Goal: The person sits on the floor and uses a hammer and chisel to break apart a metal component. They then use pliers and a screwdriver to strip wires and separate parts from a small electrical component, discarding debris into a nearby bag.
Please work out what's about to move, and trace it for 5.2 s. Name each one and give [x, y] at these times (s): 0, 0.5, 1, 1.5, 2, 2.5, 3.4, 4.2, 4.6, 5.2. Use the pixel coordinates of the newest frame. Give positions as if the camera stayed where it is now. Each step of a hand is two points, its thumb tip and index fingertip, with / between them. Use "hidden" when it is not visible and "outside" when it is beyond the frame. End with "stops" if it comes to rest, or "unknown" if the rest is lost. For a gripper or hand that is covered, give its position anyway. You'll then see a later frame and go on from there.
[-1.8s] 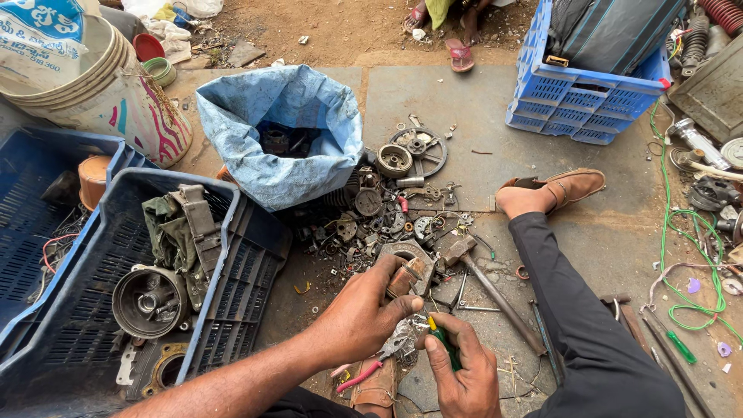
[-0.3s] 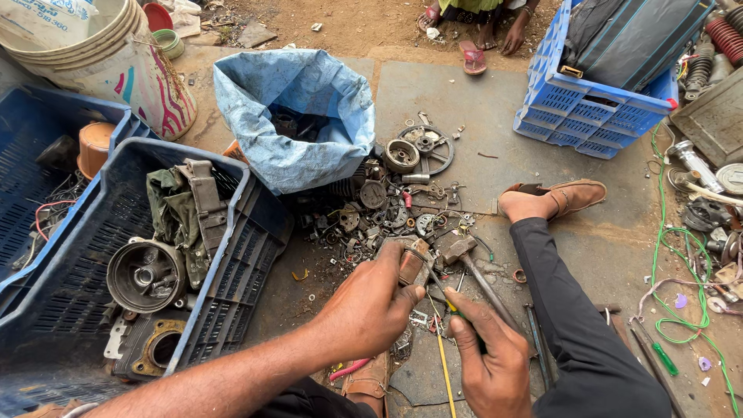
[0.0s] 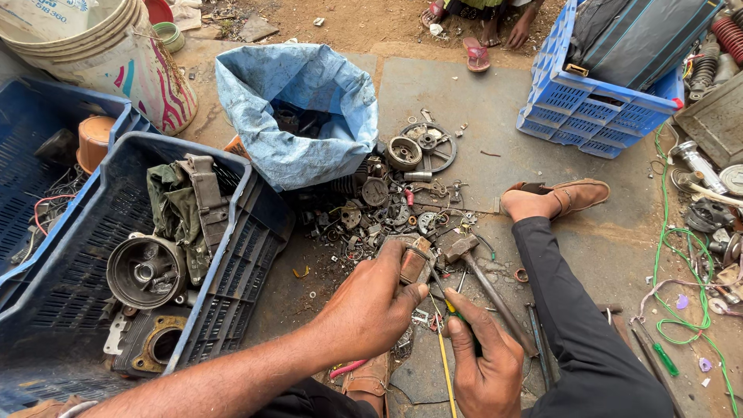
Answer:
small copper coil component: [413, 262] [406, 262] [407, 266] [398, 262] [394, 269] [398, 267] [393, 273] [398, 265] [399, 267] [398, 272]
screwdriver with green handle and yellow collar: [452, 308] [459, 308] [453, 302] [448, 299] [449, 298] [446, 301] [445, 299] [455, 297] [454, 304] [437, 315]
left hand: [424, 288]/[408, 266] [421, 282]/[409, 278] [420, 289]/[405, 273] [402, 298]/[381, 273] [396, 306]/[383, 277] [407, 298]/[386, 271] [392, 316]/[377, 287] [413, 289]/[406, 250] [408, 292]/[413, 284] [404, 300]/[411, 285]
right hand: [450, 322]/[452, 293] [461, 321]/[459, 295] [457, 319]/[453, 291] [457, 311]/[444, 286] [461, 311]/[443, 288] [452, 321]/[445, 293] [460, 318]/[444, 295] [463, 309]/[451, 283] [461, 318]/[454, 292] [453, 323]/[434, 302]

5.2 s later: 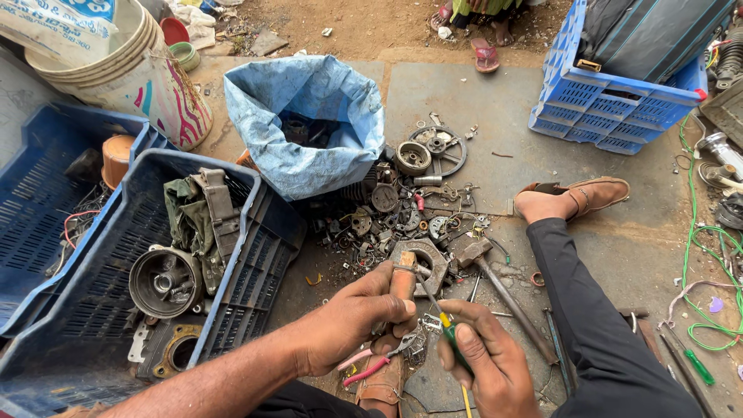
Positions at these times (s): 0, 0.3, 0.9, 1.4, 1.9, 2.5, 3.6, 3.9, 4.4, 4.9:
small copper coil component: [403, 280] [401, 280] [407, 297] [407, 300] [407, 300] [406, 302] [413, 311] [413, 309] [413, 306] [419, 317]
screwdriver with green handle and yellow collar: [446, 322] [439, 322] [460, 306] [451, 326] [446, 333] [445, 334] [452, 345] [451, 342] [450, 341] [479, 328]
left hand: [409, 308]/[417, 292] [421, 303]/[411, 283] [425, 316]/[409, 324] [424, 321]/[414, 323] [443, 323]/[428, 304] [438, 323]/[398, 321] [444, 348]/[419, 326] [445, 339]/[411, 323] [440, 331]/[402, 325] [433, 351]/[405, 330]
right hand: [463, 330]/[443, 308] [458, 323]/[432, 315] [460, 303]/[465, 295] [454, 334]/[455, 323] [448, 341]/[447, 340] [446, 338]/[440, 349] [454, 351]/[446, 349] [453, 348]/[440, 354] [448, 347]/[443, 343] [486, 338]/[487, 314]

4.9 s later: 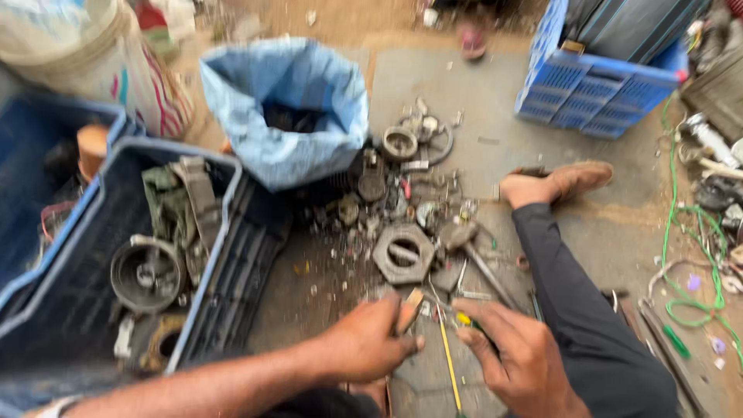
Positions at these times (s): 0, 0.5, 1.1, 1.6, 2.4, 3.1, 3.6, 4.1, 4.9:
small copper coil component: [407, 312] [412, 311] [411, 311] [410, 304] [406, 296] [404, 290] [402, 287] [396, 274] [403, 286]
screwdriver with green handle and yellow collar: [464, 320] [471, 328] [467, 331] [464, 330] [457, 325] [455, 318] [461, 324] [484, 328] [465, 322]
left hand: [421, 346]/[394, 327] [430, 344]/[400, 326] [439, 338]/[397, 322] [443, 328]/[397, 320] [439, 314]/[391, 311] [438, 314]/[391, 304] [428, 311]/[389, 293] [427, 310]/[381, 282] [430, 321]/[387, 297]
right hand: [472, 330]/[472, 306] [482, 351]/[472, 319] [474, 354]/[468, 320] [472, 346]/[465, 321] [463, 345]/[456, 323] [456, 332]/[454, 316] [465, 342]/[464, 324] [487, 351]/[483, 325] [472, 343]/[467, 316]

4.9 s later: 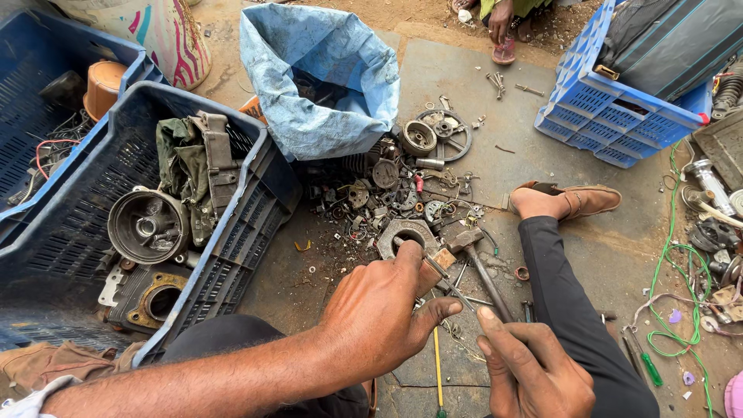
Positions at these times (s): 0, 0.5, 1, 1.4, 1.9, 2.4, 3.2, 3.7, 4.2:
small copper coil component: [432, 271] [427, 263] [415, 270] [424, 290] [417, 259] [415, 271] [416, 269] [423, 265] [409, 294]
screwdriver with green handle and yellow collar: [482, 317] [469, 310] [463, 307] [456, 318] [500, 333] [457, 316] [445, 313] [449, 304] [487, 310]
left hand: [455, 310]/[412, 279] [422, 298]/[405, 270] [398, 306]/[391, 281] [416, 321]/[413, 292] [433, 299]/[412, 265] [434, 307]/[406, 290] [422, 306]/[403, 278] [437, 304]/[412, 285] [429, 333]/[420, 307]
right hand: [485, 338]/[486, 312] [468, 329]/[469, 305] [472, 329]/[466, 305] [461, 333]/[452, 316] [500, 339]/[497, 314] [466, 321]/[452, 306] [459, 313]/[435, 320] [454, 314]/[443, 308] [495, 316]/[499, 293]

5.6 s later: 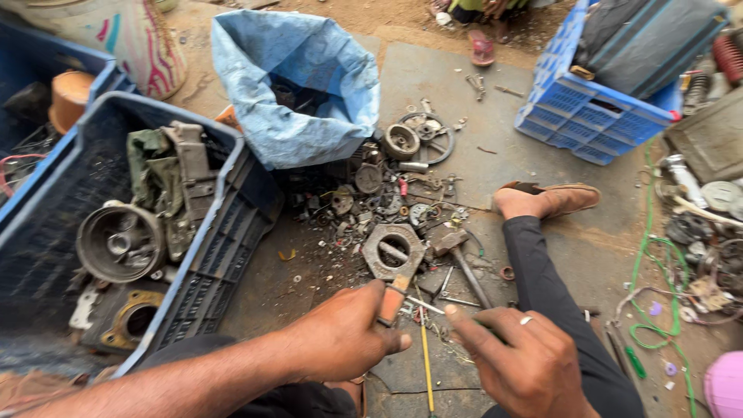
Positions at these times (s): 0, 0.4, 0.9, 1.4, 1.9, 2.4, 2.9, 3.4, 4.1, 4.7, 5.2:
small copper coil component: [391, 303] [389, 295] [390, 298] [387, 285] [388, 292] [383, 294] [390, 297] [396, 295] [398, 293] [397, 291] [393, 300]
screwdriver with green handle and yellow collar: [455, 317] [449, 322] [444, 314] [437, 313] [437, 307] [430, 305] [472, 324] [459, 310] [456, 311] [462, 316] [450, 315]
left hand: [407, 341]/[380, 317] [395, 334]/[371, 309] [384, 334]/[367, 313] [396, 323]/[373, 305] [387, 328]/[369, 309] [374, 330]/[365, 319] [390, 338]/[369, 308] [401, 334]/[375, 312] [404, 334]/[377, 313] [400, 331]/[375, 306] [381, 337]/[372, 317]
right hand: [468, 339]/[452, 308] [469, 349]/[443, 308] [470, 341]/[438, 304] [455, 342]/[429, 296] [461, 333]/[436, 301] [447, 324]/[435, 305] [474, 342]/[466, 321] [479, 340]/[457, 303] [477, 339]/[453, 302] [485, 345]/[452, 307] [459, 337]/[471, 324]

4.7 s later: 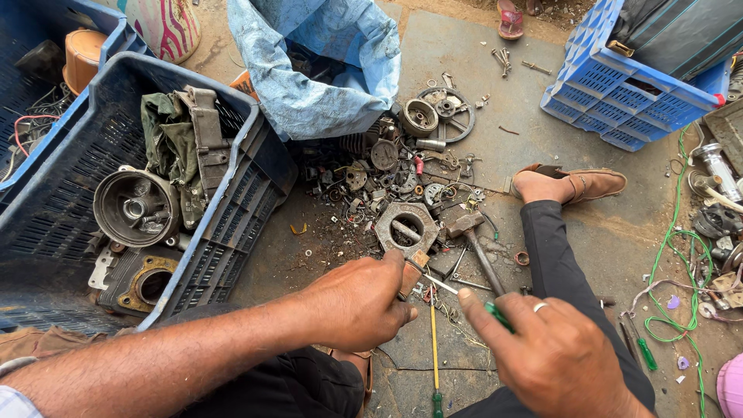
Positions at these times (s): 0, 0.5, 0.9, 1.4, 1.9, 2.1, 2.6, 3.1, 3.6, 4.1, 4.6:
small copper coil component: [411, 274] [407, 283] [443, 292] [418, 284] [413, 277] [412, 274] [411, 298] [411, 299] [416, 297] [413, 300] [408, 303]
screwdriver with green handle and yellow collar: [478, 303] [464, 301] [457, 315] [480, 304] [477, 302] [479, 305] [475, 306] [484, 332] [486, 326] [489, 314] [449, 314]
left hand: [413, 314]/[388, 288] [393, 319]/[385, 298] [409, 331]/[405, 298] [415, 328]/[395, 295] [413, 318]/[385, 290] [410, 316]/[387, 284] [406, 343]/[391, 310] [407, 342]/[387, 310] [415, 339]/[394, 311] [411, 341]/[396, 309] [408, 345]/[392, 322]
right hand: [500, 334]/[468, 294] [473, 325]/[487, 312] [470, 327]/[471, 312] [488, 324]/[483, 297] [494, 332]/[478, 299] [498, 338]/[472, 299] [487, 326]/[497, 311] [492, 348]/[494, 329] [486, 341]/[489, 323] [466, 325]/[470, 293] [434, 320]/[429, 292]

